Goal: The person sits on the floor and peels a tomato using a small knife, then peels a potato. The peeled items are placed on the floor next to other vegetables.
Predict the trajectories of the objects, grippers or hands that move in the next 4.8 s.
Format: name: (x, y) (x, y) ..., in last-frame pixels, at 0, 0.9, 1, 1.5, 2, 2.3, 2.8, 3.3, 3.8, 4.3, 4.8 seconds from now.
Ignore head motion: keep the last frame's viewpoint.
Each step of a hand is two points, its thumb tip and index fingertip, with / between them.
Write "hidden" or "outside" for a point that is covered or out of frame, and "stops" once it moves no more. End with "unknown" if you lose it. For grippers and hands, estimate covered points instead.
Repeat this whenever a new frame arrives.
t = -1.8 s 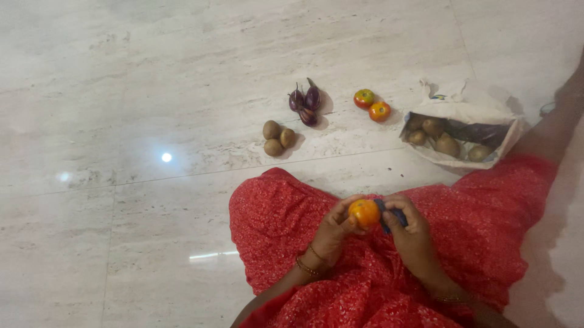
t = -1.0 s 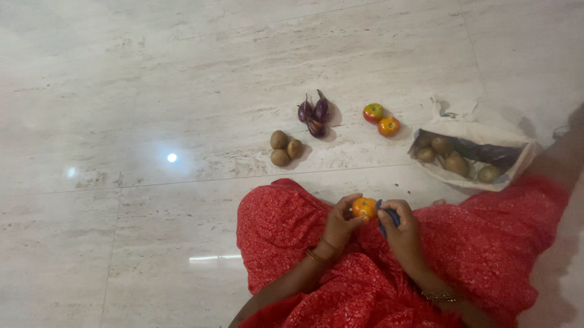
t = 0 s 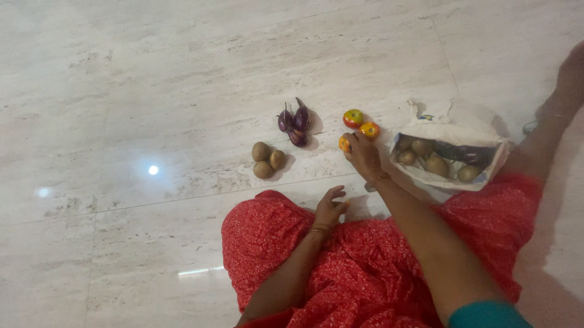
brown potato: (437, 165) (433, 164) (433, 164) (394, 185) (356, 209) (356, 207) (355, 203) (345, 198) (347, 200) (346, 199) (347, 195)
small blue scrubbing tool: hidden hidden hidden (403, 187) (374, 190) (351, 199) (360, 186) (353, 195) (359, 199) (357, 189) (354, 193)
left hand: (348, 202)/(342, 187) (348, 201)/(347, 192) (348, 202)/(347, 193) (357, 213)/(356, 193) (366, 219)/(364, 192) (355, 207)/(358, 184) (354, 204)/(359, 182) (353, 205)/(352, 180) (348, 204)/(353, 178) (340, 203)/(352, 178) (348, 206)/(352, 179)
right hand: (346, 154)/(345, 138) (425, 171)/(433, 158) (425, 170)/(437, 155) (384, 190)/(400, 175) (366, 183)/(372, 177) (351, 205)/(351, 187) (367, 189)/(362, 175) (351, 210)/(350, 199) (364, 201)/(359, 187) (367, 192)/(359, 183) (356, 199)/(353, 190)

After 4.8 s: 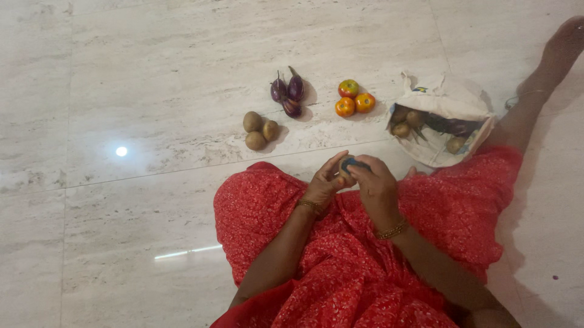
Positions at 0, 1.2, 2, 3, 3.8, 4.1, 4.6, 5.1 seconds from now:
small blue scrubbing tool: (353, 165) (355, 176) (351, 173) (353, 166) (356, 165) (358, 166) (362, 165) (358, 178)
right hand: (355, 171)/(352, 162) (355, 184)/(351, 175) (351, 181)/(347, 173) (357, 170)/(354, 159) (359, 171)/(358, 162) (360, 173)/(359, 163) (365, 167)/(362, 161) (354, 184)/(354, 176)

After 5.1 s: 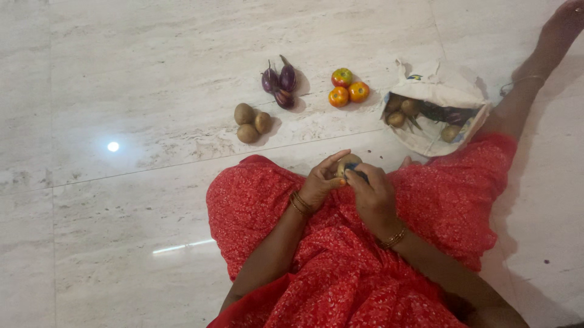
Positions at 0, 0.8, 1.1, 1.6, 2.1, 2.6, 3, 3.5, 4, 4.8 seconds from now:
brown potato: (348, 167) (346, 170) (350, 175) (351, 178) (350, 182) (345, 164) (349, 175) (339, 174) (348, 169) (349, 170)
left hand: (347, 180)/(349, 152) (346, 185)/(348, 154) (348, 187)/(352, 157) (348, 187)/(353, 160) (350, 190)/(354, 163) (338, 170)/(345, 150) (345, 179)/(351, 158) (338, 171)/(346, 155) (347, 176)/(348, 154) (346, 179)/(350, 156)
right hand: (350, 177)/(351, 168) (349, 168)/(347, 160) (360, 168)/(360, 160) (357, 167)/(355, 160) (357, 175)/(350, 166) (346, 186)/(345, 175) (359, 164)/(358, 158) (345, 176)/(346, 166) (352, 178)/(352, 167) (352, 183)/(348, 172)

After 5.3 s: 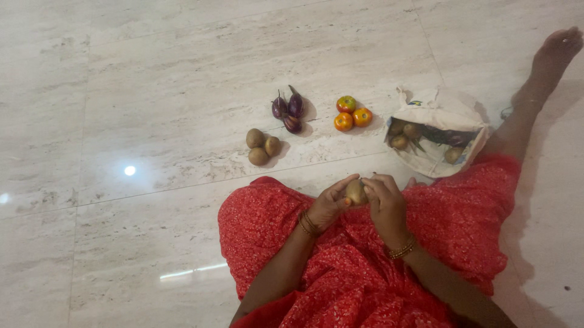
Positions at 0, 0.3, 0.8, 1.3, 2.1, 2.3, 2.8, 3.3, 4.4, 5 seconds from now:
brown potato: (356, 191) (351, 187) (346, 193) (343, 194) (341, 191) (343, 195) (344, 196) (346, 199) (345, 184) (345, 185)
small blue scrubbing tool: (363, 182) (351, 191) (353, 188) (349, 190) (349, 190) (351, 189) (352, 192) (348, 191) (350, 195) (352, 186)
left hand: (349, 199)/(357, 175) (339, 185)/(353, 174) (334, 188)/(355, 181) (330, 182)/(352, 183) (340, 186)/(349, 181) (340, 187)/(349, 184) (343, 190)/(350, 186) (341, 188)/(351, 185) (333, 184)/(345, 174) (340, 190)/(346, 174)
right hand: (368, 187)/(365, 180) (347, 200)/(345, 191) (349, 197)/(349, 189) (345, 207)/(348, 197) (347, 201)/(348, 193) (356, 189)/(355, 183) (357, 192)/(358, 187) (354, 190)/(355, 184) (346, 208)/(346, 201) (353, 195)/(352, 188)

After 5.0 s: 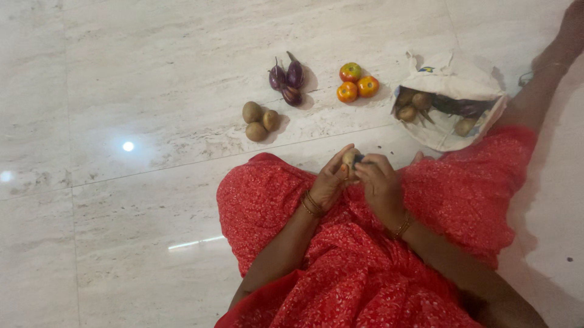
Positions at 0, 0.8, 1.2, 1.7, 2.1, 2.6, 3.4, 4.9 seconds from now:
right hand: (359, 172)/(358, 164) (358, 175)/(358, 170) (363, 158)/(362, 151) (357, 179)/(356, 174) (364, 160)/(365, 154) (366, 163)/(367, 157) (359, 170)/(359, 164) (365, 163)/(362, 156)

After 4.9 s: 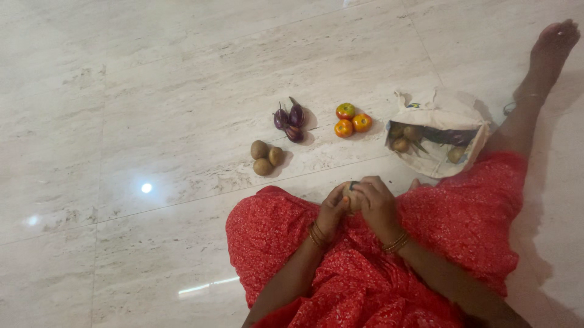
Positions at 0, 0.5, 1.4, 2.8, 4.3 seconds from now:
right hand: (360, 191)/(357, 185) (357, 194)/(355, 187) (350, 200)/(350, 193) (352, 204)/(350, 196) (356, 191)/(356, 183)

